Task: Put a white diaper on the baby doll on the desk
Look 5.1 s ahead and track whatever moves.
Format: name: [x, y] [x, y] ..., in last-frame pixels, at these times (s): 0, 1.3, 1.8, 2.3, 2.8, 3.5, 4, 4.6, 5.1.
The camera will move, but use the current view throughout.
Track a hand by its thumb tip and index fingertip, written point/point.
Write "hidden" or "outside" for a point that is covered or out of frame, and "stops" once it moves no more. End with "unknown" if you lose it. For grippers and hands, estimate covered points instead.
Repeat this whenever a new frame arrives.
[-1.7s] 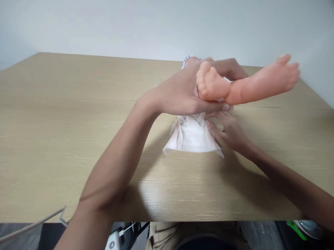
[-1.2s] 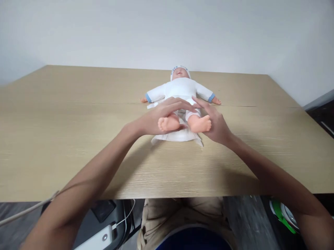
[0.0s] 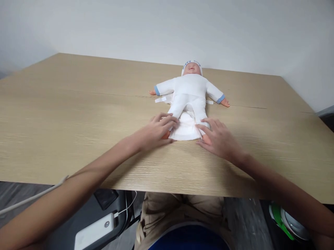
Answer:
white diaper: [185, 126] [188, 102] [190, 116] [190, 120] [189, 121] [189, 122] [188, 121] [189, 115] [190, 119]
left hand: [175, 140]/[178, 130] [184, 85]/[177, 93] [181, 88]/[181, 89] [202, 108]/[203, 102] [205, 108]/[203, 103] [204, 112]/[204, 103] [204, 112]/[203, 103] [172, 98]/[173, 91] [166, 119]/[158, 119]
right hand: [198, 140]/[197, 129] [199, 91]/[201, 96] [211, 109]/[213, 109] [212, 119]/[214, 117] [211, 117]/[216, 122] [205, 104]/[211, 112] [208, 113]/[204, 109] [208, 120]/[202, 109] [176, 104]/[173, 89]

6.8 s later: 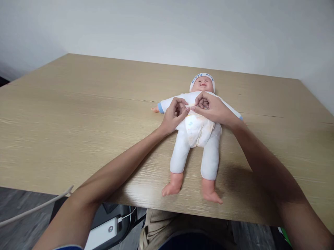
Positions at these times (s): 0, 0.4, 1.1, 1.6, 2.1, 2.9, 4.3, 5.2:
left hand: [193, 108]/[186, 105] [192, 152]/[191, 155] [194, 140]/[183, 143] [192, 142]/[187, 143] [188, 142]/[176, 131] [191, 140]/[186, 134] [193, 151]/[192, 136] [186, 136]/[190, 133]
right hand: [191, 108]/[196, 106] [197, 161]/[197, 166] [201, 146]/[203, 143] [201, 150]/[200, 143] [205, 143]/[213, 140] [201, 143]/[205, 146] [201, 148]/[205, 147] [206, 144]/[210, 145]

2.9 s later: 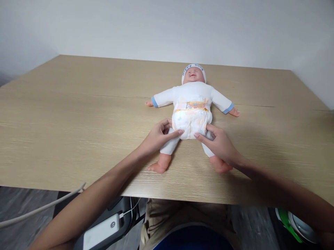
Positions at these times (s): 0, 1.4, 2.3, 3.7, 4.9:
baby doll in white clothes: [193, 103] [193, 103] [193, 103] [193, 103] [206, 114]
white diaper: [191, 121] [192, 123] [192, 121] [193, 119] [212, 132]
left hand: [185, 131]/[180, 127] [188, 143]/[187, 128] [179, 127]/[184, 125] [185, 96]/[178, 102] [164, 105]/[168, 109]
right hand: [195, 134]/[200, 138] [196, 139]/[200, 139] [200, 134]/[205, 137] [205, 97]/[206, 101] [231, 86]/[220, 94]

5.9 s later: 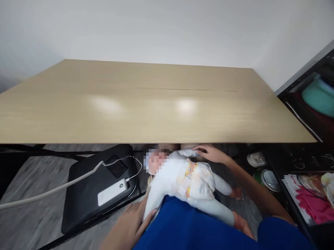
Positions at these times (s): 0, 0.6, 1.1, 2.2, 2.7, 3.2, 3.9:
baby doll in white clothes: [183, 181] [184, 178] [184, 178] [178, 176] [170, 182] [167, 182] [166, 183]
white diaper: [197, 181] [200, 182] [194, 182] hidden hidden [199, 158] [198, 151]
left hand: [153, 209]/[153, 201] [191, 177]/[193, 173] [179, 200]/[178, 202] [209, 170]/[206, 161] [198, 180]/[195, 165] [197, 190]/[195, 175] [196, 189]/[195, 175]
right hand: [195, 152]/[191, 152] [193, 160]/[195, 163] [189, 163]/[185, 159] unknown

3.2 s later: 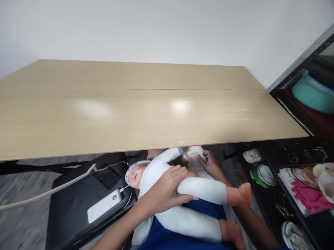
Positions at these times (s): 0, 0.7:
white diaper: [197, 161] [195, 153]
right hand: [198, 157]/[200, 150] [187, 161]/[188, 149]

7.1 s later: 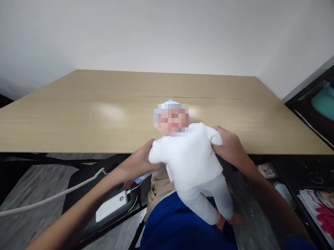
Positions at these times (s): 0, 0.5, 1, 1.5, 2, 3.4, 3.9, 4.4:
baby doll in white clothes: [194, 170] [193, 151] [188, 136] [185, 113] [184, 101] [183, 93] [183, 90] [183, 90]
white diaper: [205, 161] [205, 161] [205, 161] [205, 161] [205, 161] [205, 161] [205, 161] [205, 177]
left hand: [164, 164]/[163, 149] [166, 143]/[165, 135] [165, 127]/[161, 121] [167, 109]/[159, 103] [167, 97]/[161, 94] [160, 97]/[157, 90] [158, 109]/[156, 98] [193, 158]/[192, 164]
right hand: [210, 140]/[209, 137] [212, 137]/[212, 132] [210, 128]/[210, 124] [202, 109]/[206, 108] [201, 99]/[203, 96] [202, 98]/[206, 87] [207, 129]/[207, 118] [211, 158]/[210, 160]

